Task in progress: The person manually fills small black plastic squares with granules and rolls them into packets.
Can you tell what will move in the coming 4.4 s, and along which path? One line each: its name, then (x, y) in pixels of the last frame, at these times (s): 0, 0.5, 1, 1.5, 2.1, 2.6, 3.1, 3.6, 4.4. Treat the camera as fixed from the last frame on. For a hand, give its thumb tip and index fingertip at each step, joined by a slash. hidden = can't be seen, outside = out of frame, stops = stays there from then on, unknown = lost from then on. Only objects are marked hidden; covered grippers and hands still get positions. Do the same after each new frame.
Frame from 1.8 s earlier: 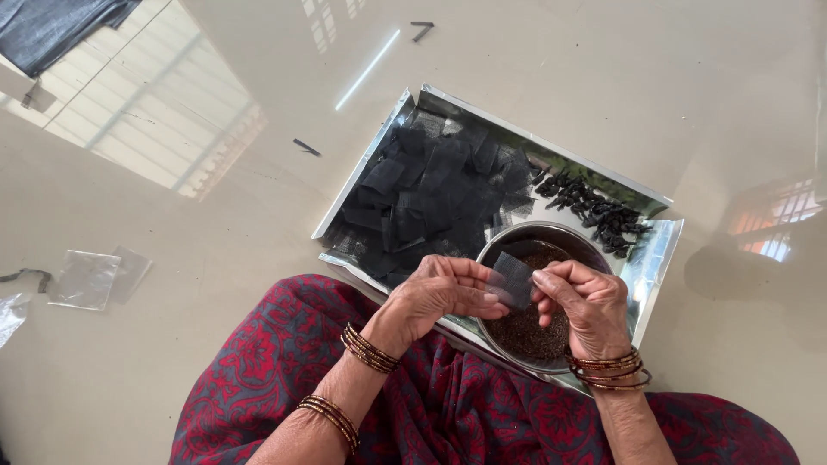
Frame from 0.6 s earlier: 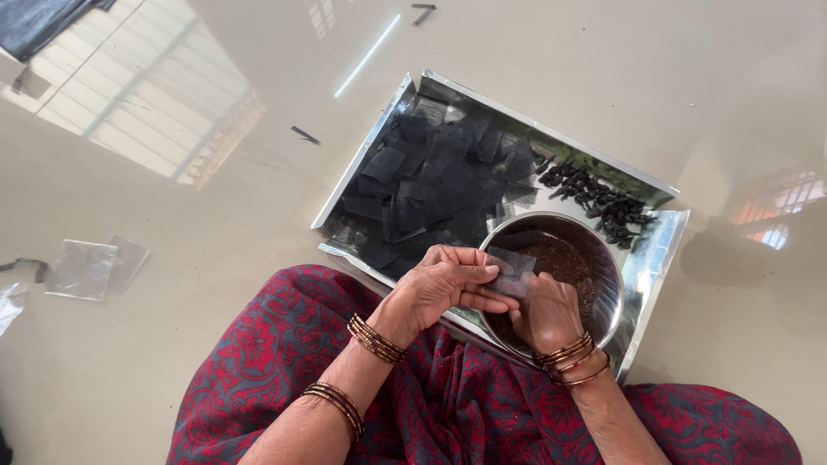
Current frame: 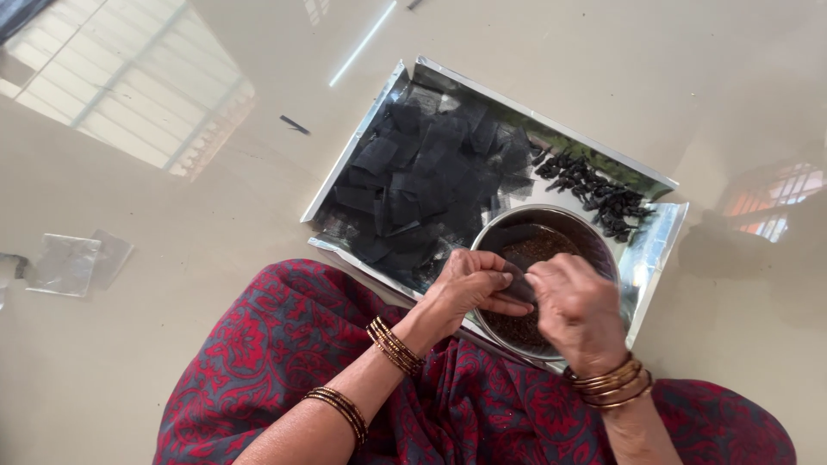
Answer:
left hand: (508, 273)/(520, 277) (511, 277)/(522, 282) (511, 274)/(519, 281) (513, 276)/(524, 286) (515, 278)/(525, 286) (510, 272)/(518, 276) (514, 279)/(514, 279) (504, 270)/(512, 262) (518, 283)/(516, 277)
right hand: (535, 275)/(536, 268) (533, 290)/(529, 274) (570, 280)/(567, 283) (550, 291)/(546, 291) (544, 288)/(540, 284) (545, 286)/(542, 282) (541, 287)/(537, 278) (551, 282)/(546, 276) (548, 281)/(543, 273)

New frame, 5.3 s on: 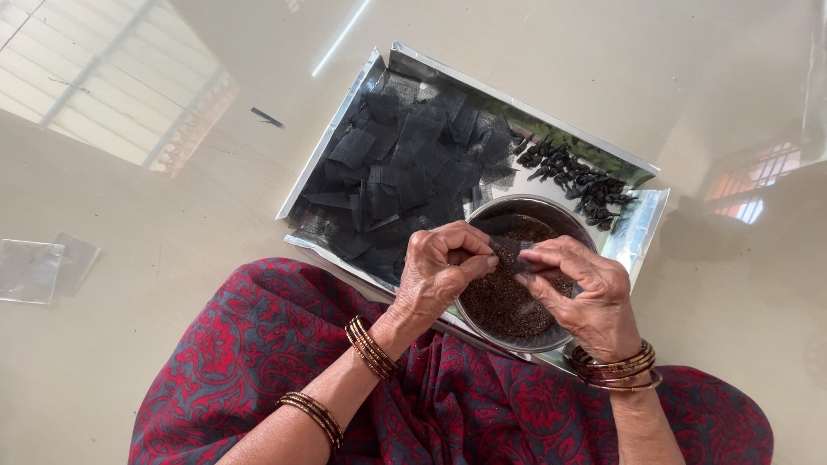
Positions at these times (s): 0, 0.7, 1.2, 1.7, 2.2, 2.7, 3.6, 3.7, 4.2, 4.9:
right hand: (525, 277)/(525, 253) (529, 269)/(526, 255) (539, 261)/(538, 250) (529, 268)/(532, 257) (519, 271)/(521, 237) (522, 274)/(512, 262) (512, 274)/(511, 263) (510, 277)/(512, 262) (516, 277)/(507, 249) (518, 270)/(513, 261)

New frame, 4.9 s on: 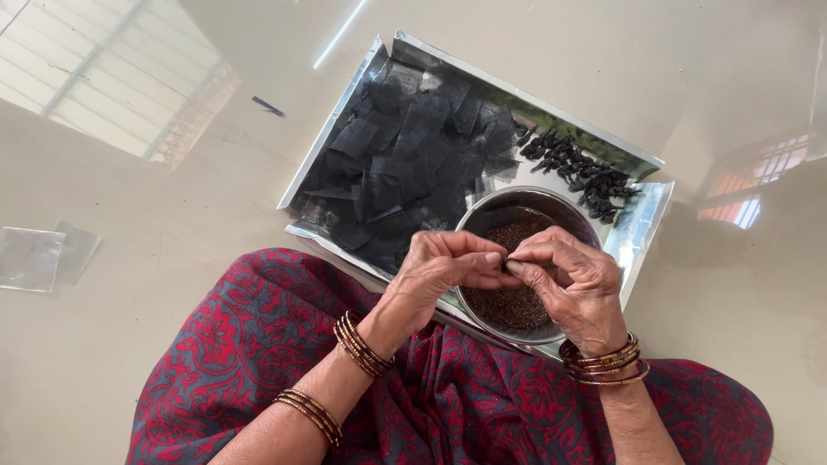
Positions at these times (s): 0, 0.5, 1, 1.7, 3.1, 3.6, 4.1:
small black plastic square: (505, 264) (508, 268) (493, 271) (510, 270) (509, 263) (508, 287) (507, 312)
left hand: (490, 252)/(497, 252) (497, 262)/(501, 257) (488, 268)/(485, 270) (495, 266)/(502, 260) (496, 256)/(498, 257) (499, 281)/(501, 282) (504, 317)/(502, 312)
right hand: (516, 268)/(512, 260) (517, 266)/(510, 256) (502, 296)/(492, 261) (519, 274)/(511, 254) (516, 274)/(514, 249) (543, 308)/(519, 271) (516, 302)/(512, 315)

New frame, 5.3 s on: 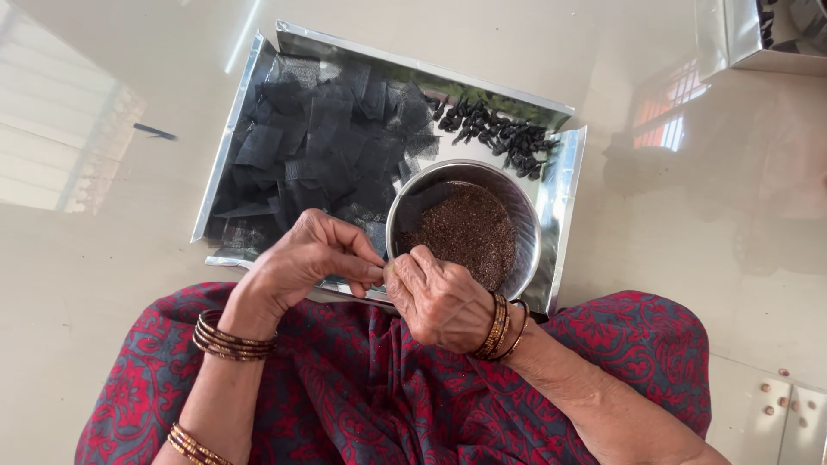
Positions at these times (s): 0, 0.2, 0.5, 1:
small black plastic square: (401, 270) (395, 269) (407, 264) (402, 246)
left hand: (374, 273)/(376, 270) (391, 277)/(390, 276) (402, 272)/(400, 266) (394, 248)/(394, 240)
right hand: (404, 294)/(389, 262) (406, 291)/(412, 282) (416, 266)/(412, 282) (414, 239)/(418, 259)

